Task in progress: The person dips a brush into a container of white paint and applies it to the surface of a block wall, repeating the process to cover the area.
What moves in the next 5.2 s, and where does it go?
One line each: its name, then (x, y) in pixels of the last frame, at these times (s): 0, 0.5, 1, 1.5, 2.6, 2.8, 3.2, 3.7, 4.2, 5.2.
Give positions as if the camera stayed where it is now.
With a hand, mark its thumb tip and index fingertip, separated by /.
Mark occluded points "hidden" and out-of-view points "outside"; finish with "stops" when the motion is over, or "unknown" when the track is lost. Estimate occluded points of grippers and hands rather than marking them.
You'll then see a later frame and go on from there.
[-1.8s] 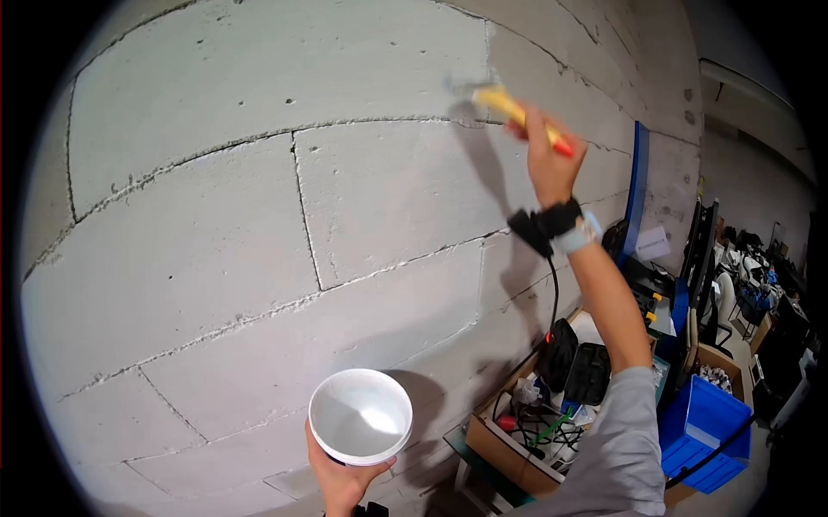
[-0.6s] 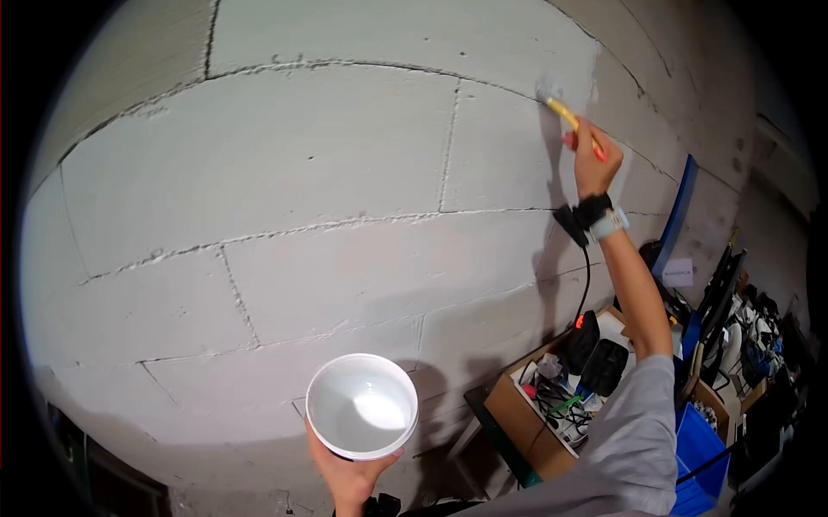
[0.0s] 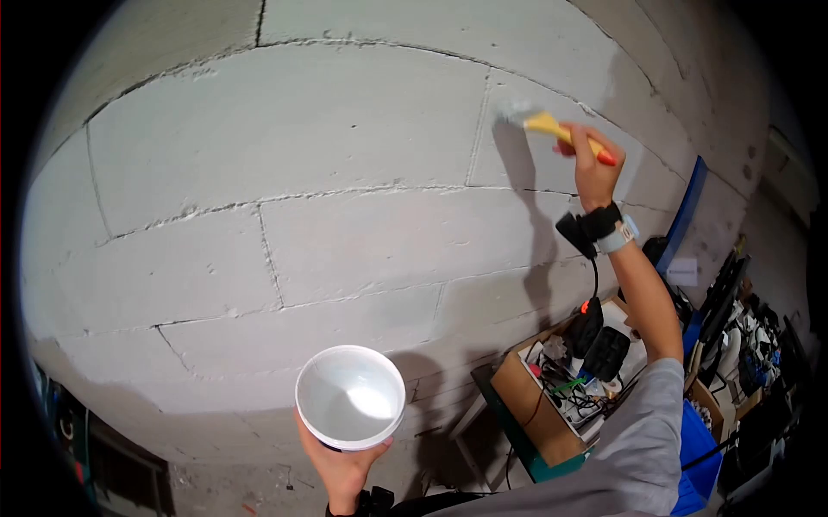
yellow paintbrush with red tip: (554, 128) (587, 128) (583, 158) (589, 127) (618, 100) (617, 97) (622, 79) (615, 83) (565, 89) (592, 104)
white plastic paint tub: (351, 399) (369, 378) (416, 344) (477, 314) (487, 318) (483, 320) (474, 327) (475, 321) (486, 324) (450, 328)
left hand: (393, 436)/(317, 386) (408, 417)/(336, 364) (445, 381)/(386, 327) (501, 354)/(453, 296) (509, 358)/(459, 299) unknown
right hand: (572, 124)/(559, 119) (602, 132)/(597, 125) (597, 162)/(590, 159) (603, 132)/(595, 125) (632, 108)/(624, 98) (625, 99)/(618, 91) (635, 84)/(626, 76) (628, 86)/(621, 78) (582, 94)/(573, 87) (596, 108)/(598, 104)

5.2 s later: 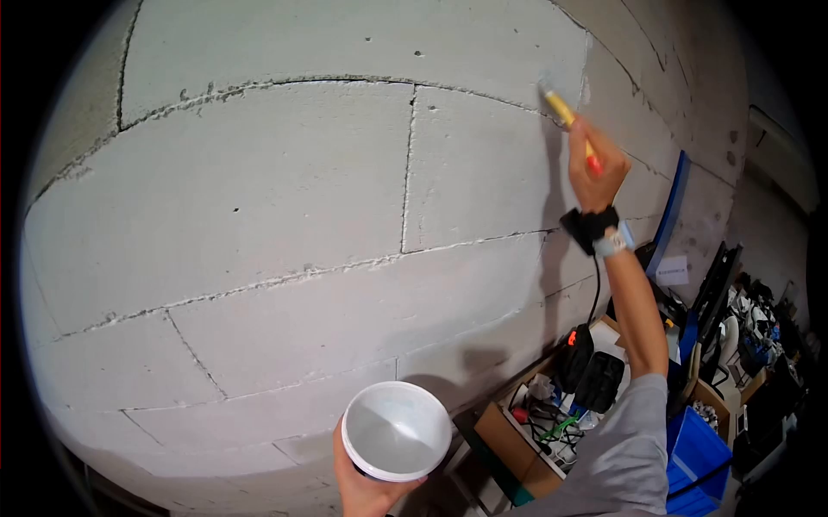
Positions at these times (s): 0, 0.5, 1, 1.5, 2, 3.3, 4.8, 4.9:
yellow paintbrush with red tip: (567, 116) (577, 90) (629, 101) (509, 130) (582, 109) (574, 121) (618, 110) (581, 108)
white plastic paint tub: (396, 433) (431, 427) (412, 430) (379, 473) (378, 460) (469, 408) (392, 436) (390, 436)
left hand: (431, 471)/(363, 409) (460, 468)/(400, 406) (449, 470)/(379, 414) (419, 515)/(343, 452) (413, 501)/(345, 446) (491, 448)/(441, 384) (430, 477)/(358, 414) (424, 479)/(354, 417)
right hand: (572, 123)/(575, 115) (595, 90)/(589, 87) (627, 101)/(631, 98) (491, 142)/(500, 128) (579, 122)/(583, 110) (574, 126)/(576, 119) (622, 109)/(625, 108) (582, 112)/(585, 109)

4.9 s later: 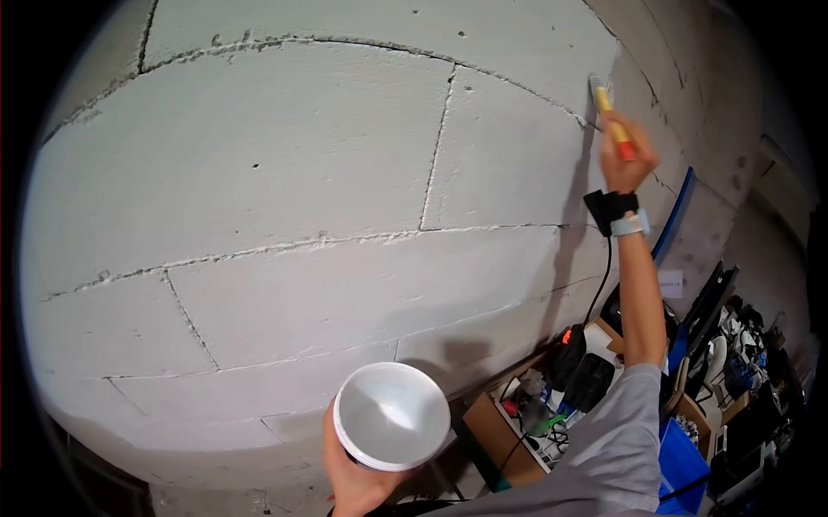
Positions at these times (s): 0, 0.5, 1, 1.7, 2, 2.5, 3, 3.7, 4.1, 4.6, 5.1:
yellow paintbrush with red tip: (608, 111) (611, 125) (614, 123) (585, 140) (625, 89) (608, 77) (551, 71) (601, 139) (553, 121) (612, 93) (552, 127)
white plastic paint tub: (392, 417) (430, 415) (405, 401) (424, 404) (416, 401) (431, 405) (399, 438) (396, 442) (406, 439) (407, 432) (403, 433)
left hand: (423, 465)/(356, 396) (458, 457)/(398, 385) (438, 443)/(374, 377) (447, 451)/(393, 382) (447, 445)/(383, 379) (459, 450)/(400, 384) (427, 483)/(364, 414) (423, 488)/(362, 416) (435, 489)/(375, 414) (439, 479)/(379, 405) (440, 478)/(366, 411)
right hand: (608, 115)/(611, 112) (625, 120)/(622, 118) (605, 129)/(607, 124) (583, 152)/(587, 146) (622, 97)/(625, 91) (609, 82)/(611, 76) (558, 86)/(553, 72) (613, 135)/(614, 133) (555, 124)/(558, 117) (621, 90)/(622, 87) (542, 141)/(547, 132)

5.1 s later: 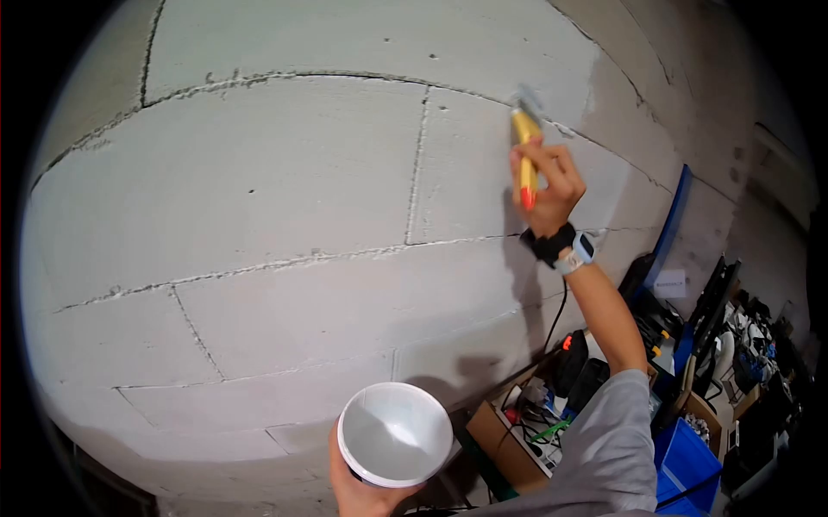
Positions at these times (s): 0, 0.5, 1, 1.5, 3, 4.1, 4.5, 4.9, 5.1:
yellow paintbrush with red tip: (527, 137) (564, 105) (587, 95) (526, 53) (517, 84) (532, 132) (519, 75) (286, 437) outside
white plastic paint tub: (395, 436) (425, 430) (445, 424) (417, 424) (443, 441) (461, 423) outside outside hidden
left hand: (430, 479)/(360, 415) (460, 471)/(396, 406) (470, 462)/(415, 401) (445, 462)/(386, 403) (468, 481)/(418, 422) (486, 476)/(429, 400) outside/(333, 510) unknown
right hand: (517, 152)/(521, 143) (556, 112)/(561, 105) (597, 91)/(600, 89) (531, 48)/(537, 48) (531, 77)/(529, 74) (528, 145)/(526, 145) (511, 90)/(514, 81) (299, 441)/(289, 447) outside

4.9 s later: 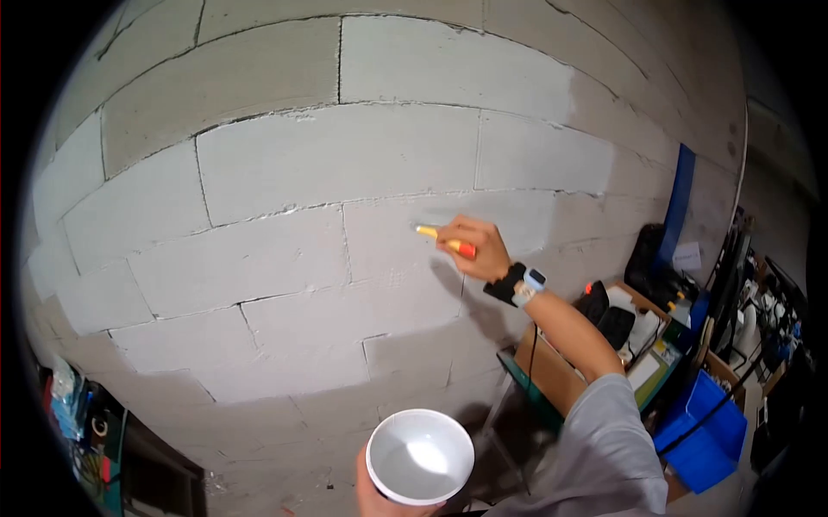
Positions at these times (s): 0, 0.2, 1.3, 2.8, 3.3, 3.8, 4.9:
yellow paintbrush with red tip: (441, 237) (470, 361) outside (695, 507) outside outside (574, 289)
white plastic paint tub: (419, 458) (430, 488) outside outside outside outside (530, 310)
left hand: (447, 491)/(382, 433) outside/(399, 466) outside outside outside outside (549, 337)/(508, 295)
right hand: (446, 241)/(443, 239) (477, 367)/(478, 362) outside (694, 502)/(693, 505) outside outside (600, 283)/(585, 284)

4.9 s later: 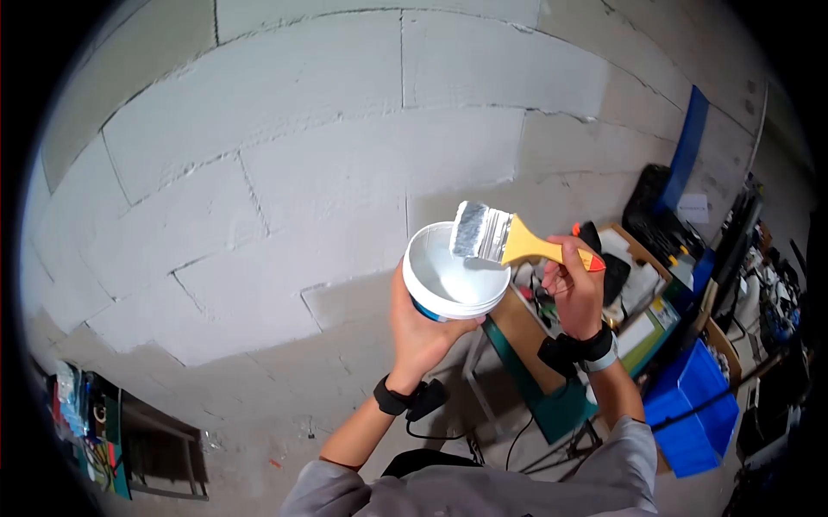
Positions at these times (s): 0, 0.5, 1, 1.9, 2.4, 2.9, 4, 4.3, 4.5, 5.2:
yellow paintbrush with red tip: (527, 244) (518, 99) (486, 103) (576, 86) (480, 84) (573, 88) (590, 74) (603, 71) (588, 64) (554, 56)
white plastic paint tub: (455, 273) (459, 206) (432, 213) (423, 215) (417, 219) (435, 216) (438, 219) (426, 223) (419, 224) (435, 224)
left hand: (481, 313)/(425, 249) (482, 232)/(432, 193) (453, 246)/(409, 198) (446, 245)/(399, 204) (435, 252)/(394, 206) (456, 246)/(411, 205) (462, 248)/(415, 209) (451, 250)/(402, 215) (445, 250)/(398, 217) (457, 253)/(416, 213)
right hand: (568, 238)/(546, 238) (536, 102)/(530, 100) (482, 111)/(484, 106) (575, 91)/(581, 85) (487, 96)/(488, 86) (591, 92)/(585, 89) (609, 76)/(603, 76) (601, 67)/(606, 68) (580, 59)/(586, 66) (565, 49)/(560, 52)

